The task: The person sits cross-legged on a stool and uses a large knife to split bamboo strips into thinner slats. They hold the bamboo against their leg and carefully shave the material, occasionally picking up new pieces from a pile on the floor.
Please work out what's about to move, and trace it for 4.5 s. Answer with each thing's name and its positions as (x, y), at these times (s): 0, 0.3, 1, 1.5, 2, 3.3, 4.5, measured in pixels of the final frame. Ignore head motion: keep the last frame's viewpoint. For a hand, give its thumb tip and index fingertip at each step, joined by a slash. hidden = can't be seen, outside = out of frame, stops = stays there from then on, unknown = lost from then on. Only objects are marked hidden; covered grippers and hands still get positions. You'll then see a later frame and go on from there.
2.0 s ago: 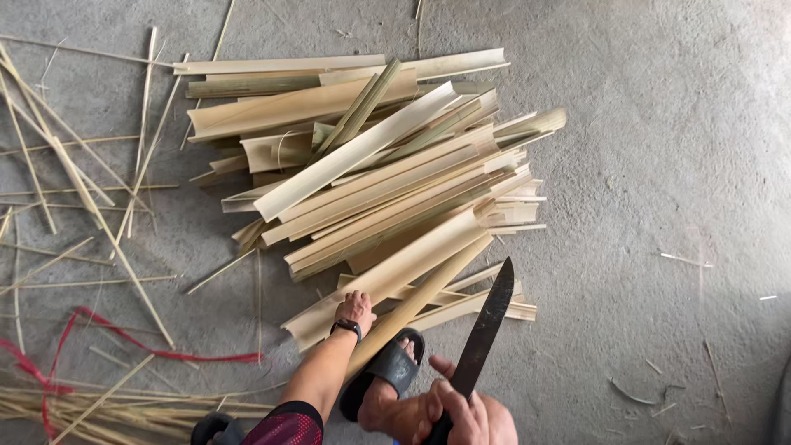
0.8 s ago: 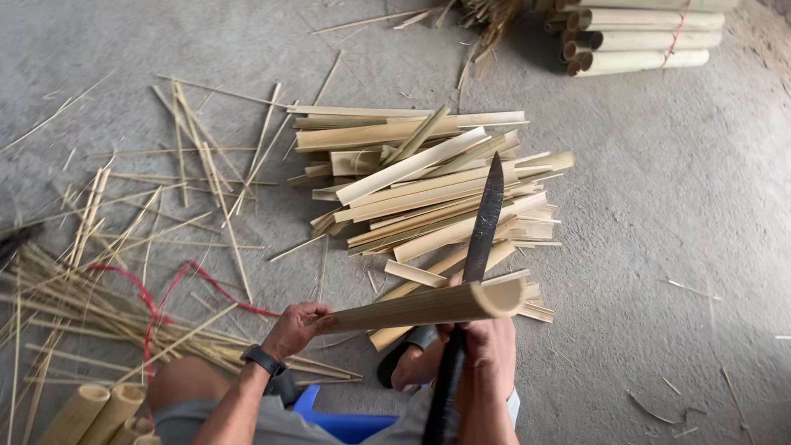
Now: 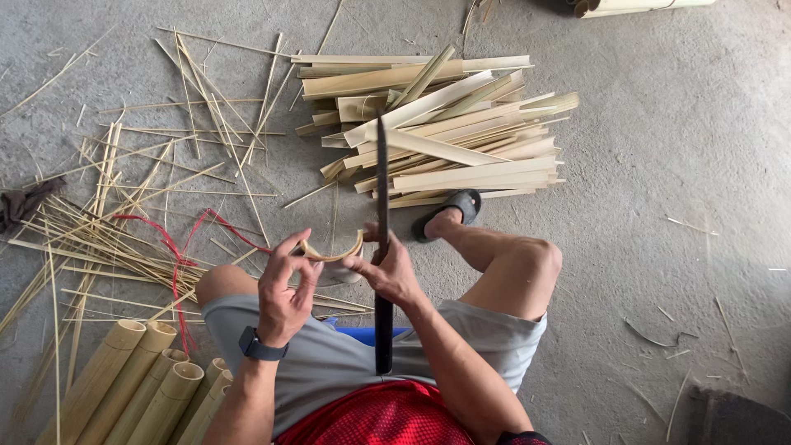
large black-handled knife: (383, 245) (382, 247) (410, 309) (375, 301) (374, 294) (388, 306) (379, 286)
curved split bamboo section: (332, 251) (333, 255) (331, 248) (328, 242) (330, 235) (327, 229) (326, 220)
left hand: (324, 269)/(311, 264) (350, 264)/(339, 252) (354, 266)/(336, 251) (351, 269)/(348, 257) (350, 269)/(348, 252) (345, 252)/(340, 241) (347, 249)/(344, 238)
right hand: (344, 264)/(363, 228) (368, 237)/(359, 231) (395, 298)/(391, 253) (366, 294)/(360, 243) (365, 293)/(359, 239) (366, 278)/(363, 238) (362, 280)/(356, 224)

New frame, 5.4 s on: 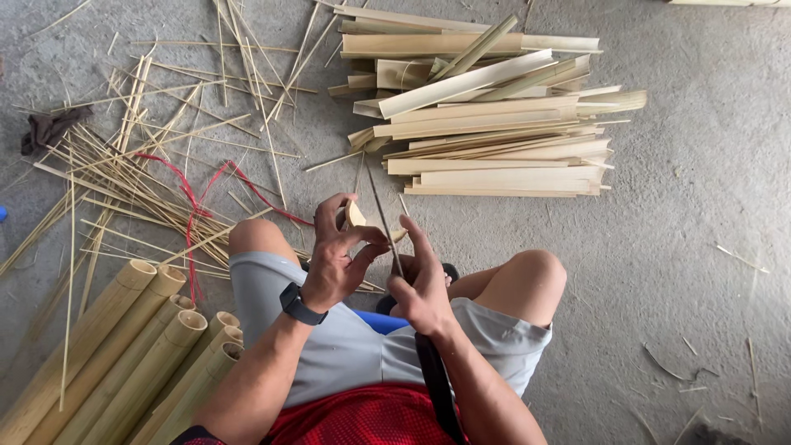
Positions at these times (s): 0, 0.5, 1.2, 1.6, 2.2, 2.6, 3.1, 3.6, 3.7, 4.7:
large black-handled knife: (405, 287) (400, 283) (402, 282) (400, 275) (397, 272) (400, 266) (403, 280) (414, 284) (414, 284) (484, 245)
curved split bamboo section: (363, 222) (369, 220) (363, 214) (372, 222) (372, 219) (369, 211) (373, 211) (392, 204) (392, 198) (395, 175)
left hand: (383, 248)/(382, 237) (378, 244)/(382, 234) (375, 232)/(374, 224) (381, 242)/(380, 230) (379, 239)/(384, 225) (373, 238)/(372, 227) (378, 220)/(372, 210) (393, 211)/(386, 199) (392, 201)/(384, 190) (405, 162)/(400, 157)
right hand: (396, 282)/(408, 217) (390, 279)/(402, 215) (390, 262)/(404, 215) (395, 276)/(417, 207) (391, 273)/(412, 206) (387, 272)/(403, 201) (390, 248)/(412, 196) (398, 240)/(414, 204) (396, 240)/(418, 210) (468, 238)/(477, 226)

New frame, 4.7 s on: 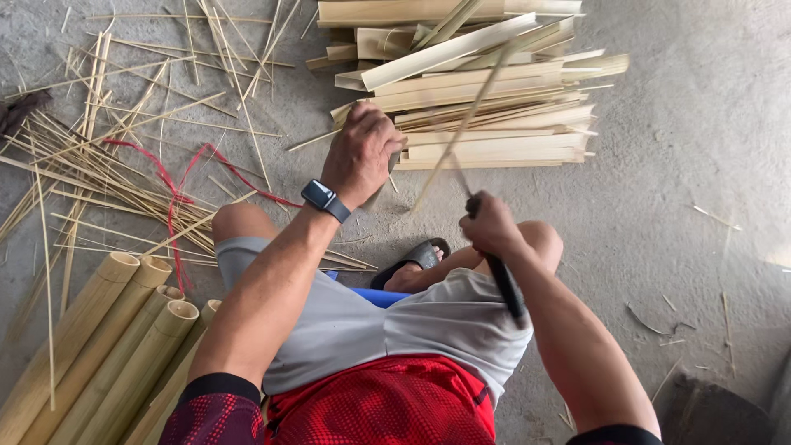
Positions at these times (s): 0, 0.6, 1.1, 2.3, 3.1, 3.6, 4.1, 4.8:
large black-handled knife: (480, 222) (496, 249) (414, 267) (408, 261) (410, 263) (393, 260) (395, 266) (394, 257)
curved split bamboo section: (391, 155) (363, 192) (367, 207) (375, 199) (366, 204) (372, 205) (371, 208) (371, 196)
narrow tan bamboo slat: (462, 127) (498, 147) stops
left hand: (400, 140)/(395, 136) (366, 192)/(366, 183) (372, 214)/(368, 206) (367, 204)/(367, 197) (363, 206)/(362, 197) (353, 214)/(359, 208) (354, 217)/(366, 206) (362, 209)/(361, 201)
right hand: (463, 216)/(472, 204) (501, 236)/(490, 244) (392, 250)/(401, 188) (386, 242)/(378, 187) (390, 247)/(390, 187) (380, 247)/(386, 182) (378, 248)/(376, 193) (378, 239)/(379, 185)

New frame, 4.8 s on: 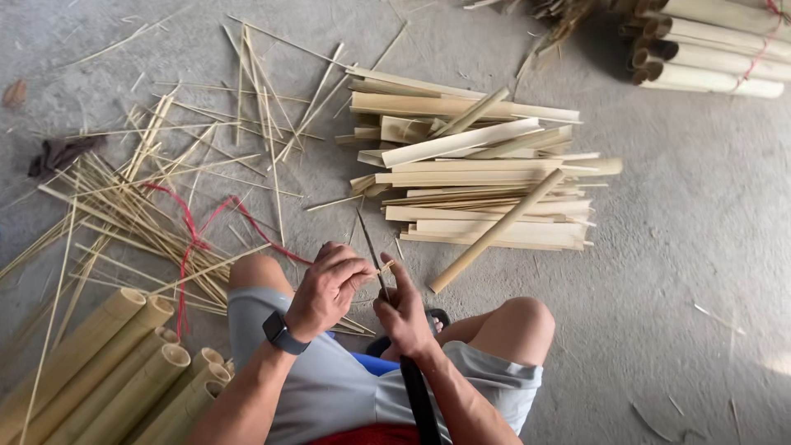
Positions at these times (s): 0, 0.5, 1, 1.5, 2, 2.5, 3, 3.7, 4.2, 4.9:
large black-handled knife: (395, 328) (395, 340) (390, 331) (384, 335) (394, 340) (387, 334) (393, 350) (398, 336) (392, 335) (390, 333)
curved split bamboo section: (379, 268) (373, 272) (378, 266) (374, 270) (379, 276) (376, 279) (385, 293) (379, 281) stops
left hand: (370, 279)/(370, 272) (364, 275)/(369, 267) (357, 269)/(356, 260) (342, 274)/(338, 262) (363, 282)/(365, 276) (359, 288)/(364, 280) (364, 302)/(369, 298) (369, 290)/(370, 281) (369, 293)/(375, 289) (364, 287)/(363, 278)
right hand: (381, 308)/(387, 256) (378, 311)/(382, 257) (370, 298)/(383, 252) (368, 320)/(388, 246) (379, 319)/(398, 254) (376, 322)/(392, 258) (381, 340)/(404, 271) (384, 332)/(409, 267) (384, 326)/(415, 261) (379, 318)/(410, 259)

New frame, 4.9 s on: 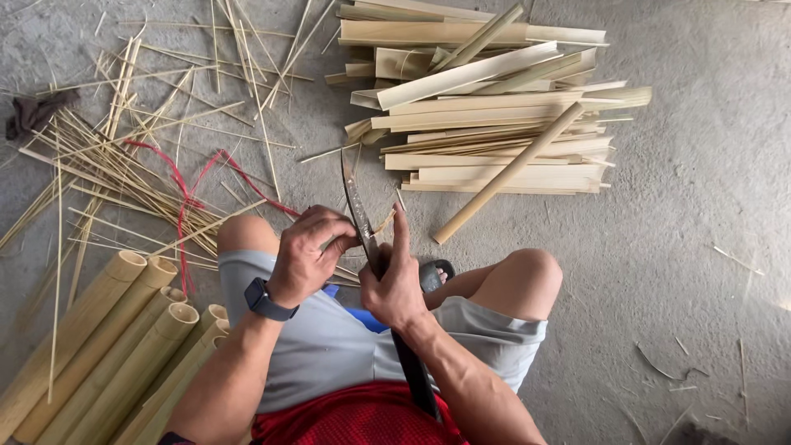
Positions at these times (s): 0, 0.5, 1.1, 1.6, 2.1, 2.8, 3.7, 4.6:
large black-handled knife: (384, 284) (394, 291) (387, 290) (386, 293) (391, 293) (383, 287) (399, 303) (397, 297)
left hand: (354, 238)/(352, 229) (349, 231)/(355, 219) (357, 243)/(361, 238) (359, 248)/(365, 246) (356, 241)/(354, 235) (358, 247)/(362, 237) (362, 229)/(363, 220) (365, 239)/(361, 231)
right hand: (374, 270)/(405, 207) (373, 256)/(395, 206) (375, 275)/(410, 208) (373, 285)/(412, 213) (375, 270)/(402, 213) (373, 281)/(410, 209) (375, 256)/(387, 222) (375, 278)/(380, 219)

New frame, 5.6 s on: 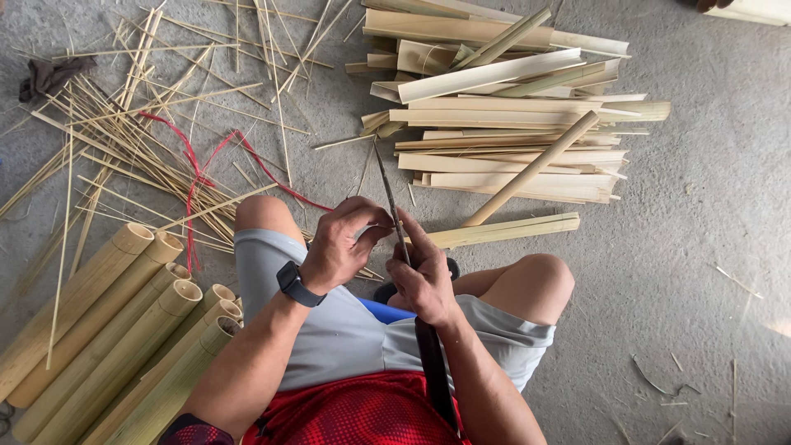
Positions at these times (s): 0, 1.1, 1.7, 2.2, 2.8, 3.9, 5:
large black-handled knife: (414, 284) (404, 280) (410, 281) (405, 273) (412, 282) (564, 264) (464, 289)
curved split bamboo section: (392, 227) (393, 228) (392, 231) (392, 214) (409, 211) (485, 194) (460, 226)
green bamboo tube: (171, 386) (171, 386) (171, 386) (171, 386) (171, 386) (171, 386) (108, 430)
left hand: (385, 228)/(389, 221) (382, 229)/(383, 220) (382, 232)/(387, 225) (374, 224)/(376, 206) (389, 219)/(391, 208) (344, 231)/(338, 219) (202, 360)/(173, 324)
right hand: (393, 268)/(399, 208) (392, 267)/(406, 203) (390, 268)/(399, 204) (388, 248)/(402, 187) (396, 239)/(406, 207) (563, 213)/(570, 227) (445, 270)/(451, 236)

